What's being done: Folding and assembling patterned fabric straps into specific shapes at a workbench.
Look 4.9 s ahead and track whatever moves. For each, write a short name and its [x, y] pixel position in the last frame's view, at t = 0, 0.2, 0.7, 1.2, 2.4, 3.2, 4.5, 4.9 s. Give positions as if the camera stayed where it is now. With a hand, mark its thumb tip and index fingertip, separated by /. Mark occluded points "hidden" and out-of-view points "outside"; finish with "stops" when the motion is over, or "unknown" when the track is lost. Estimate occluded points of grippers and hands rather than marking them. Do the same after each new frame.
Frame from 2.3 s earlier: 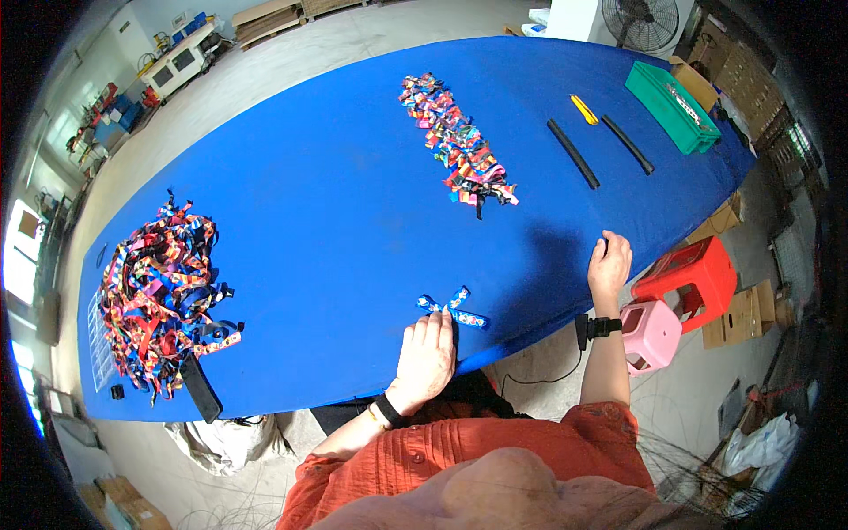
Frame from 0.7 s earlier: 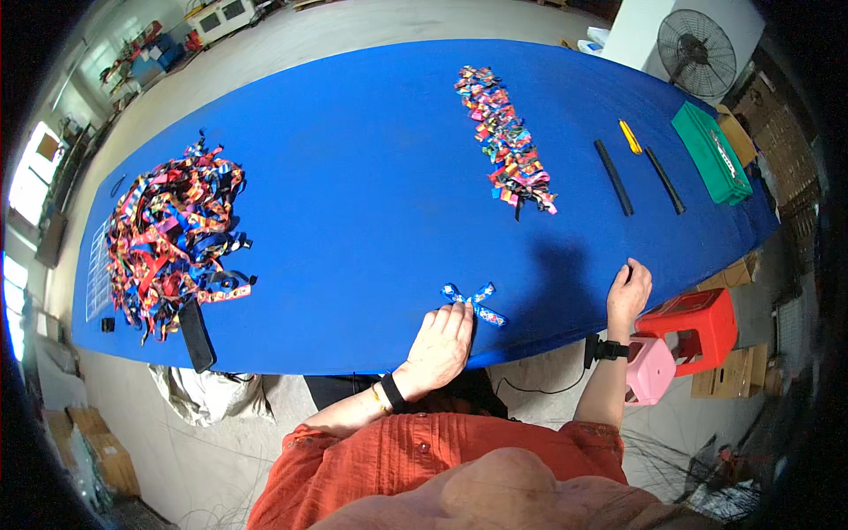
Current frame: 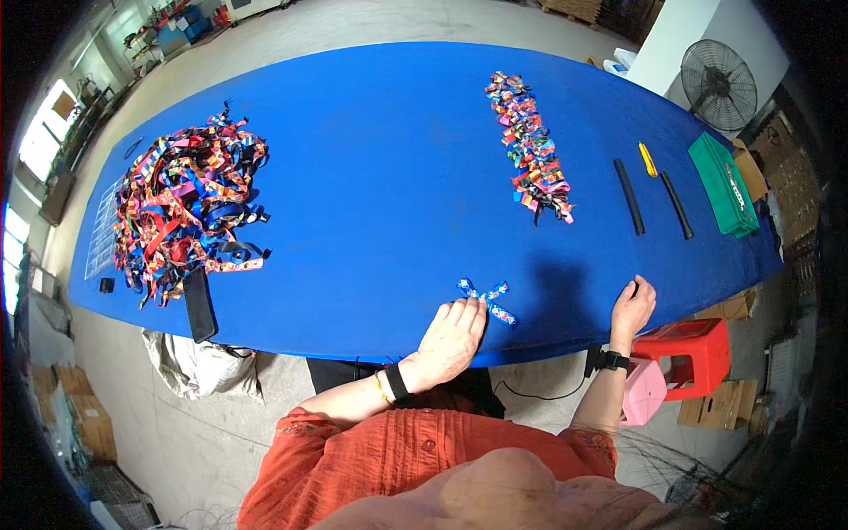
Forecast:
left hand: [473, 331]/[482, 299] [460, 324]/[476, 288] [419, 193]/[424, 157] [417, 191]/[419, 172] [334, 205]/[341, 182] [360, 305]/[346, 267] [376, 312]/[362, 290] [406, 321]/[395, 294]

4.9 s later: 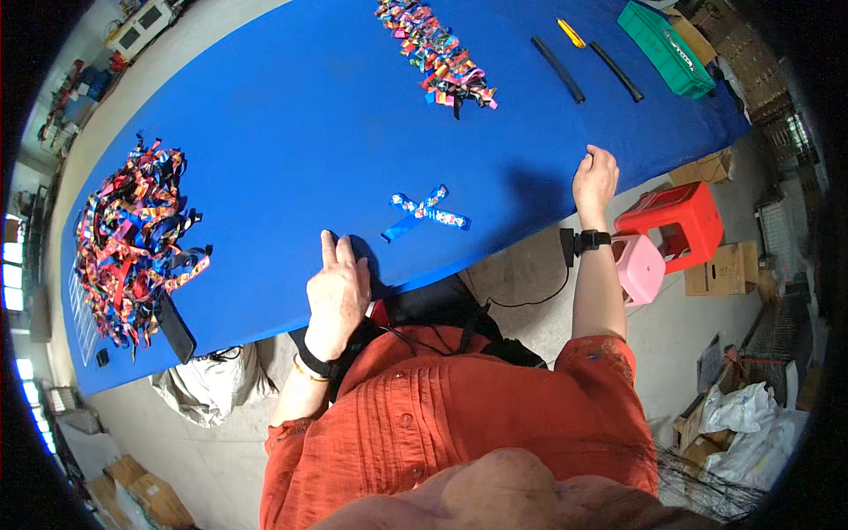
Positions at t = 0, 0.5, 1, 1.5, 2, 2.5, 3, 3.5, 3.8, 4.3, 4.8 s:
blue patterned ribbon bow: [423, 212] [423, 212] [423, 212] [423, 212] [426, 209] [432, 196] [463, 152] [473, 118] [476, 107] [477, 110] [470, 111]
left hand: [359, 262]/[339, 239] [370, 268]/[348, 241] [369, 268]/[349, 241] [377, 232]/[363, 214] [406, 209]/[383, 197] [420, 202]/[398, 187] [447, 163]/[441, 156] [459, 124]/[451, 121] [460, 109]/[457, 102] stops
right hand: [588, 158]/[590, 147] [591, 162]/[593, 151] [592, 160]/[595, 151] [520, 172]/[520, 168] [444, 199]/[454, 187] [446, 185]/[455, 178] [471, 150]/[484, 143] [480, 140]/[481, 135] [482, 125]/[486, 127] stops

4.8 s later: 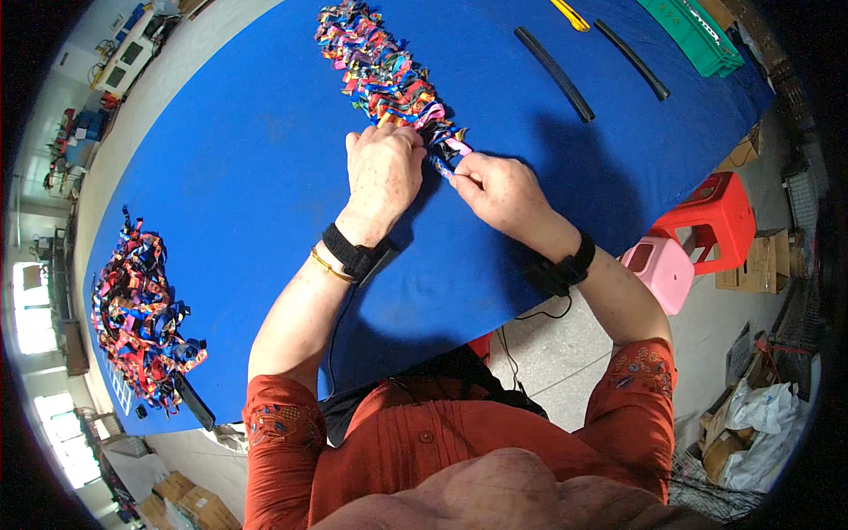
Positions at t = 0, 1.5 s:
left hand: [419, 154]/[415, 148] [389, 159]/[375, 145]
right hand: [456, 178]/[467, 181] [479, 178]/[488, 166]

